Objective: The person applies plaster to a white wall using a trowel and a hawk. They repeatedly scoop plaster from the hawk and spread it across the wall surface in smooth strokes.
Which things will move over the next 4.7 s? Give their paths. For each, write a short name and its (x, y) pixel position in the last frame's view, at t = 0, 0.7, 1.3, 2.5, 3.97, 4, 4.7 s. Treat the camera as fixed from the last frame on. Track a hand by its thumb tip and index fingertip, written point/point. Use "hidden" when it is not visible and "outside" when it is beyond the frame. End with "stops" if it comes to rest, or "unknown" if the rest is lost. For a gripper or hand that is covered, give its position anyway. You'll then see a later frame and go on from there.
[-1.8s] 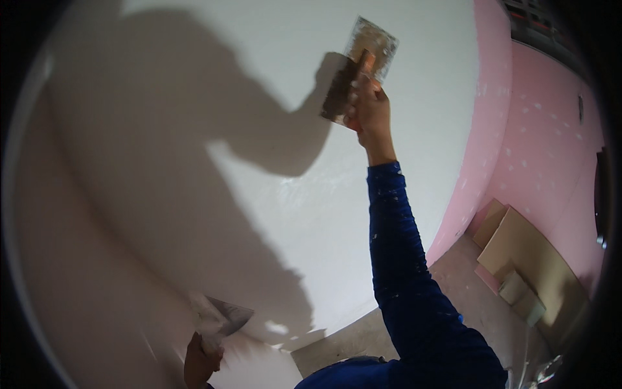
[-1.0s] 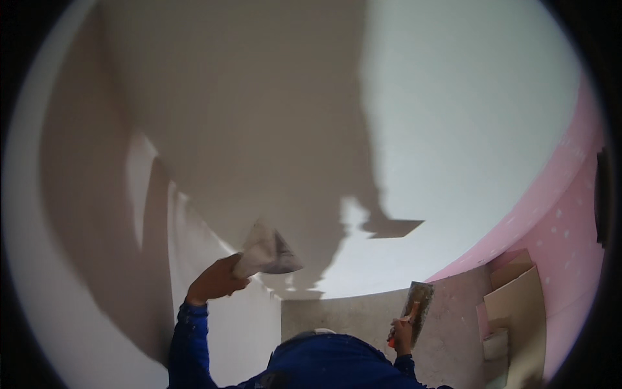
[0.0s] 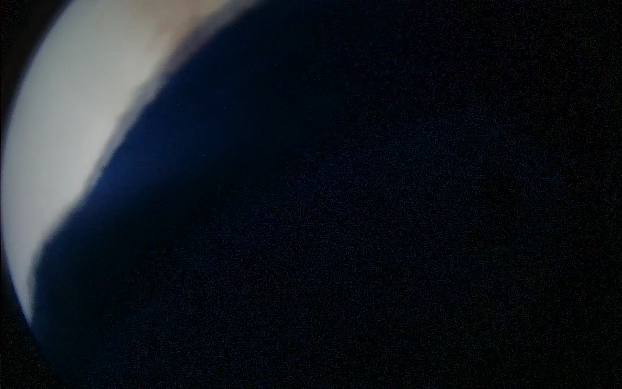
rectangular steel trowel with orange handle: (347, 279) (267, 278) (227, 251) (153, 165) (193, 54) (185, 58) hidden
wide putty knife loaded with plaster: (453, 250) outside (125, 179) (112, 181) (96, 132) (90, 130) (55, 115)
left hand: (477, 291)/(477, 282) (247, 283)/(277, 272) (109, 203)/(111, 184) (100, 206)/(99, 189) (86, 153)/(89, 138) (81, 151)/(84, 137) (44, 144)/(50, 128)
right hand: (353, 283)/(349, 286) (251, 269)/(248, 272) (198, 251)/(199, 254) (140, 190)/(141, 202) (188, 70)/(192, 80) (181, 70)/(185, 79) unknown

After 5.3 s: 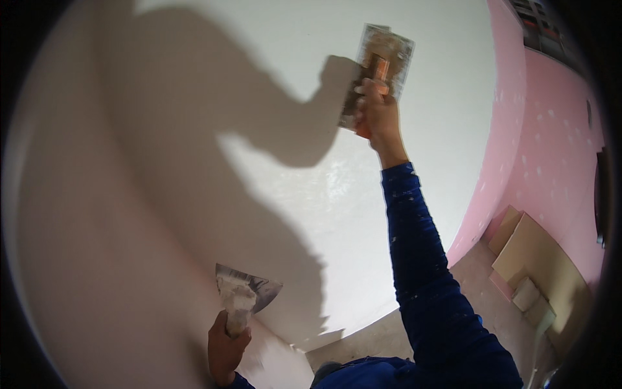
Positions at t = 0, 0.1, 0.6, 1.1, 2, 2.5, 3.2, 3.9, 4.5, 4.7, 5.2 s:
rectangular steel trowel with orange handle: (376, 80) (393, 96) (318, 114) (313, 112) (193, 33) (87, 20) (327, 19) (128, 75) (173, 73) (158, 79) (53, 158)
wide putty knife loaded with plaster: (243, 294) (240, 290) (244, 295) (284, 312) (110, 285) (84, 279) (112, 274) (100, 273) (71, 282) (69, 276) (108, 295)
left hand: (249, 331)/(239, 320) (246, 328)/(236, 318) (266, 337)/(253, 325) (303, 347)/(281, 335) (118, 336)/(113, 313) (90, 341)/(83, 309) (112, 329)/(107, 310) (106, 334)/(102, 312) (76, 327)/(73, 304) (72, 320)/(73, 302) (108, 327)/(110, 310)
right hand: (368, 81)/(363, 89) (388, 94)/(381, 101) (300, 149)/(298, 163) (295, 141)/(294, 154) (186, 66)/(189, 88) (60, 61)/(65, 73) (330, 12)/(322, 30) (114, 117)/(119, 130) (171, 92)/(180, 109) (157, 91)/(162, 107) (53, 189)/(57, 197)

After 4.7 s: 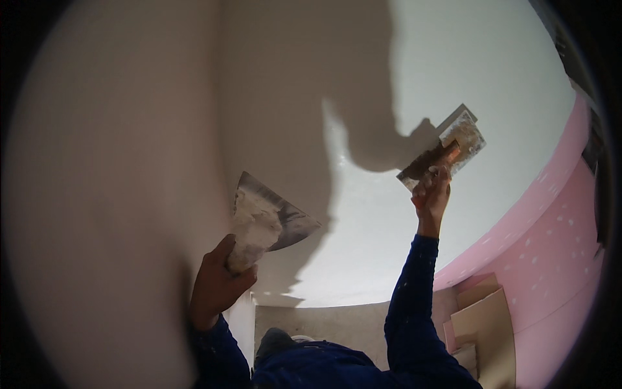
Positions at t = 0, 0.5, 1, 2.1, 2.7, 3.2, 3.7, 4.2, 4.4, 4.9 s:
rectangular steel trowel with orange handle: (444, 156) (309, 91) (397, 96) (323, 65) (397, 89) (424, 134) (351, 78) (363, 97) (310, 71) (394, 67)
wide putty knife loaded with plaster: (264, 220) (248, 231) (250, 240) (267, 200) (258, 203) (258, 200) (262, 198) (267, 199) (264, 199) (258, 200)
left hand: (257, 271)/(247, 246) (238, 264)/(236, 244) (236, 277)/(231, 255) (248, 230)/(247, 211) (243, 233)/(239, 214) (240, 227)/(239, 212) (244, 226)/(241, 210) (248, 225)/(246, 210) (247, 226)/(244, 211) (242, 225)/(238, 214)
right hand: (444, 167)/(432, 168) (279, 116)/(281, 128) (367, 107)/(362, 121) (292, 86)/(293, 96) (391, 97)/(385, 106) (418, 136)/(409, 142) (336, 90)/(329, 99) (338, 118)/(338, 130) (287, 104)/(293, 111) (372, 75)/(370, 82)

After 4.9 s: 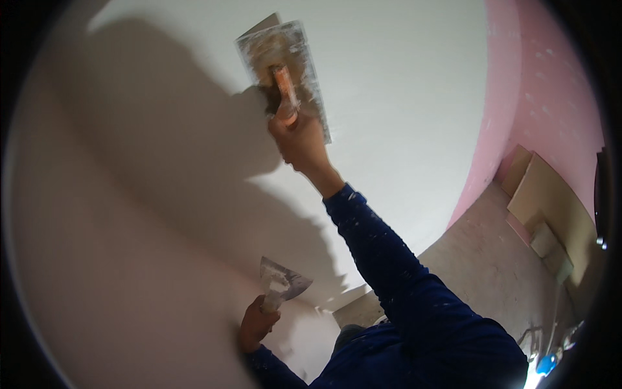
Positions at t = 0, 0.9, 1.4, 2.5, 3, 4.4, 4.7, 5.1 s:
rectangular steel trowel with orange handle: (287, 86) (257, 147) (268, 118) (327, 261) (308, 262) (313, 247) (332, 254) (315, 225)
wide putty knife loaded with plaster: (280, 283) (289, 282) (286, 281) (282, 279) (281, 281) (308, 277) (291, 268) (321, 292)
left hand: (279, 314)/(273, 302) (287, 312)/(280, 298) (285, 313)/(279, 300) (293, 310)/(283, 295) (288, 312)/(273, 293) (301, 304)/(300, 296) (290, 303)/(288, 292) (308, 314)/(310, 301)
right hand: (272, 120)/(279, 124) (264, 199)/(272, 194) (266, 162)/(275, 160) (342, 296)/(351, 300) (318, 303)/(328, 307) (332, 244)/(335, 263) (349, 252)/(355, 263) (332, 220)/(318, 239)

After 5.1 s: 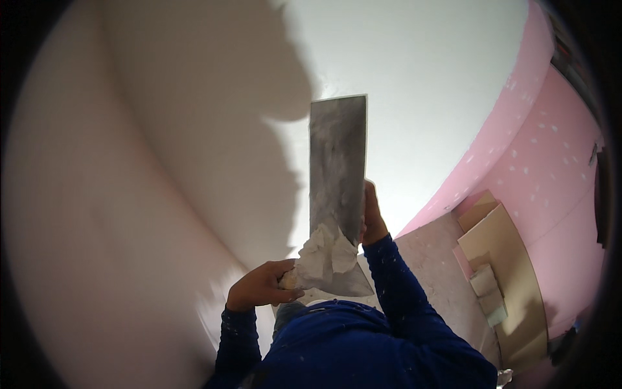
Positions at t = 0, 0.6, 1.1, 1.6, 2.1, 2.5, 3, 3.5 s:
rectangular steel trowel with orange handle: (337, 175) (418, 169) (336, 154) (330, 154) (320, 147) (326, 141) outside hidden
wide putty knife loaded with plaster: (326, 265) (290, 220) (296, 217) (295, 218) (293, 218) (300, 214) (268, 191) (286, 189)
left hand: (305, 294)/(305, 276) (288, 260)/(275, 239) (294, 259)/(278, 237) (295, 256)/(281, 230) (284, 260)/(272, 227) (289, 260)/(277, 225) (265, 243)/(243, 220) (295, 247)/(281, 222)
right hand: (361, 176)/(337, 195) (424, 219)/(404, 219) (348, 218)/(352, 226) (343, 234)/(343, 232) (354, 241)/(359, 235) (342, 220)/(345, 219) (403, 65)/(395, 79) unknown

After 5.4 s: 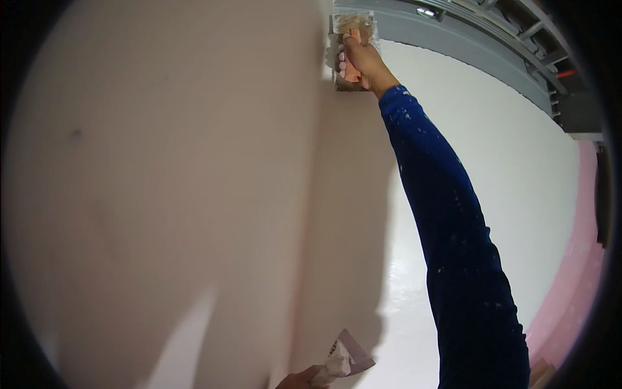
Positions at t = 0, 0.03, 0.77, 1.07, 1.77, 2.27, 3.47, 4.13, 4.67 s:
rectangular steel trowel with orange handle: (356, 52) (357, 51) (426, 60) (382, 43) (344, 31) (419, 40) (462, 68) (349, 24) (347, 26)
wide putty knife loaded with plaster: (343, 359) (345, 354) (341, 359) (345, 360) (345, 368) (331, 366) outside (341, 375) (345, 379)
left hand: outside/(324, 375) (323, 388)/(326, 372) (322, 387)/(319, 376) (322, 387)/(322, 374) outside/(323, 386) outside/(316, 384) outside outside outside
right hand: (344, 39)/(342, 50) (342, 37)/(340, 47) (416, 47)/(413, 50) (374, 26)/(371, 37) (316, 18)/(318, 21) (403, 20)/(404, 21) (453, 48)/(450, 57) (337, 3)/(334, 18) (331, 7)/(330, 16)

